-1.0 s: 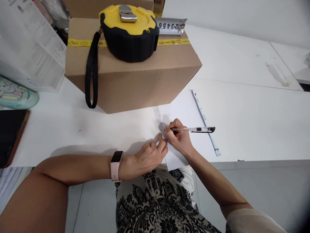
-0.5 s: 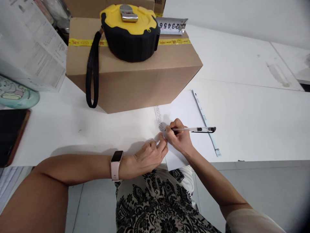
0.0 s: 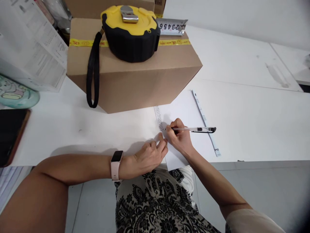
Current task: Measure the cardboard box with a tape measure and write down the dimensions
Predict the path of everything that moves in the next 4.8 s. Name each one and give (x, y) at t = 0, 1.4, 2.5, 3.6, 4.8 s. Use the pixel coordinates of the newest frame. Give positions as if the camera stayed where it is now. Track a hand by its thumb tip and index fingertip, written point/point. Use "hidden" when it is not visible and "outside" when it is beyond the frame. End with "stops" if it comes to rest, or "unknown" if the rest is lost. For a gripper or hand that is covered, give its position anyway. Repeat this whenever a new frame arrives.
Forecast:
yellow and black tape measure: (131, 32) (131, 32) (131, 32) (131, 32) (45, 108)
sealed cardboard box with yellow tape: (135, 71) (135, 71) (135, 71) (135, 71) (138, 77)
black and clear pen: (193, 129) (194, 128) (194, 128) (168, 128) (168, 128)
left hand: (159, 153)/(163, 141) (159, 152)/(164, 141) (159, 152)/(164, 140) (146, 97)/(141, 74) outside/(28, 80)
right hand: (167, 127)/(172, 131) (168, 127)/(173, 130) (168, 127)/(174, 130) (184, 125)/(178, 111) (181, 102)/(175, 83)

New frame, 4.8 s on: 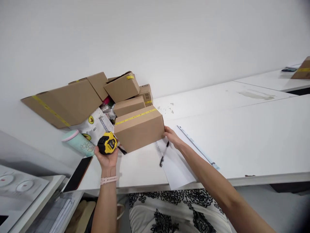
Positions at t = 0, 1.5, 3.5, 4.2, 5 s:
yellow and black tape measure: (108, 143) (142, 119) (95, 146) (171, 181) (188, 159)
sealed cardboard box with yellow tape: (139, 128) (143, 137) stops
left hand: (97, 144)/(106, 136) (148, 109)/(146, 116) (95, 138)/(99, 144) (161, 178)/(176, 173) (173, 144)/(183, 152)
right hand: (165, 134)/(160, 126) (160, 111)/(158, 113) (159, 108)/(160, 111) (159, 106)/(156, 106) (152, 114)/(150, 115)

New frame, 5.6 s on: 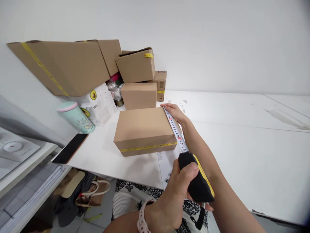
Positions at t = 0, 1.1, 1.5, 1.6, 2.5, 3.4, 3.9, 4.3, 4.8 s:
yellow and black tape measure: (196, 177) (105, 166) (96, 155) (88, 148) (162, 158) (168, 169) (169, 169) (164, 189) (156, 152)
sealed cardboard box with yellow tape: (146, 131) (146, 131) (148, 130) (152, 125) (150, 121) stops
left hand: (195, 162)/(195, 164) (97, 175)/(101, 153) (74, 159)/(95, 141) (64, 151)/(89, 133) (160, 139)/(168, 144) (166, 148)/(178, 157) (167, 149)/(179, 160) (175, 192)/(170, 166) (165, 169)/(157, 130)
right hand: (164, 107)/(160, 108) (182, 131)/(182, 134) (183, 125)/(179, 123) (183, 121)/(182, 115) (163, 92)/(160, 99) (161, 95)/(159, 103) (161, 96)/(160, 104) (176, 91)/(174, 94) (190, 149)/(186, 138)

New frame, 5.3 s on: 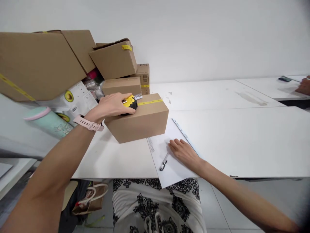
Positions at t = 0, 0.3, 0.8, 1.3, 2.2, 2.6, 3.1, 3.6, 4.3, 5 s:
black and clear pen: (165, 159) (163, 157) (185, 143) (165, 141) (164, 145) stops
left hand: (134, 109)/(131, 94) (138, 106)/(133, 94) (161, 172)/(160, 162) (152, 168)/(158, 164) stops
right hand: (175, 147)/(172, 149) (175, 145)/(173, 149) (168, 143)/(170, 144) (153, 147)/(157, 148) (153, 151)/(159, 152) (154, 151)/(159, 153) (155, 150)/(159, 152) stops

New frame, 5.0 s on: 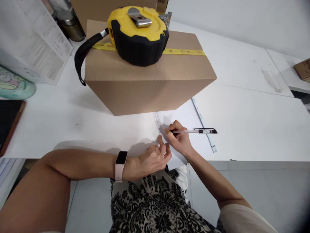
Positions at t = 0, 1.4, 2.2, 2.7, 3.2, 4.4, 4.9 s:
yellow and black tape measure: (139, 35) (139, 35) (139, 35) (139, 35) (139, 35) (122, 139) (101, 115)
black and clear pen: (193, 131) (193, 131) (193, 131) (205, 136) (194, 135) stops
left hand: (161, 151)/(165, 144) (162, 152)/(166, 145) (162, 151)/(165, 145) (161, 150)/(166, 144) (175, 154)/(178, 138) (123, 180)/(109, 102) (75, 132)/(100, 94)
right hand: (166, 130)/(172, 133) (166, 130)/(171, 133) (166, 130)/(173, 132) (177, 123)/(180, 126) (201, 119)/(195, 109) (211, 109)/(201, 102) (196, 101)/(191, 85)

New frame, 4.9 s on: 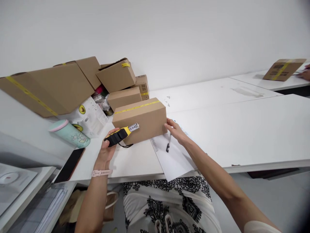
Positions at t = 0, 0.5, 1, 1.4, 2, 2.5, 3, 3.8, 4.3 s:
yellow and black tape measure: (117, 137) (119, 116) (135, 106) (116, 117) (103, 128) (95, 133) (82, 142) (80, 148) (124, 188)
sealed cardboard box with yellow tape: (139, 121) (146, 130) (145, 130) (145, 130) (145, 130) (138, 131) (133, 132) stops
left hand: (109, 139)/(117, 130) (116, 110)/(118, 111) (131, 98)/(136, 101) (114, 110)/(116, 111) (100, 121)/(104, 123) (91, 127)/(97, 129) unknown
right hand: (164, 124)/(162, 117) (166, 109)/(163, 107) (151, 99)/(159, 104) (173, 100)/(180, 101) (161, 109)/(165, 108) (152, 113)/(153, 111) (148, 114)/(150, 112) (148, 114)/(151, 112) (150, 91)/(154, 95)

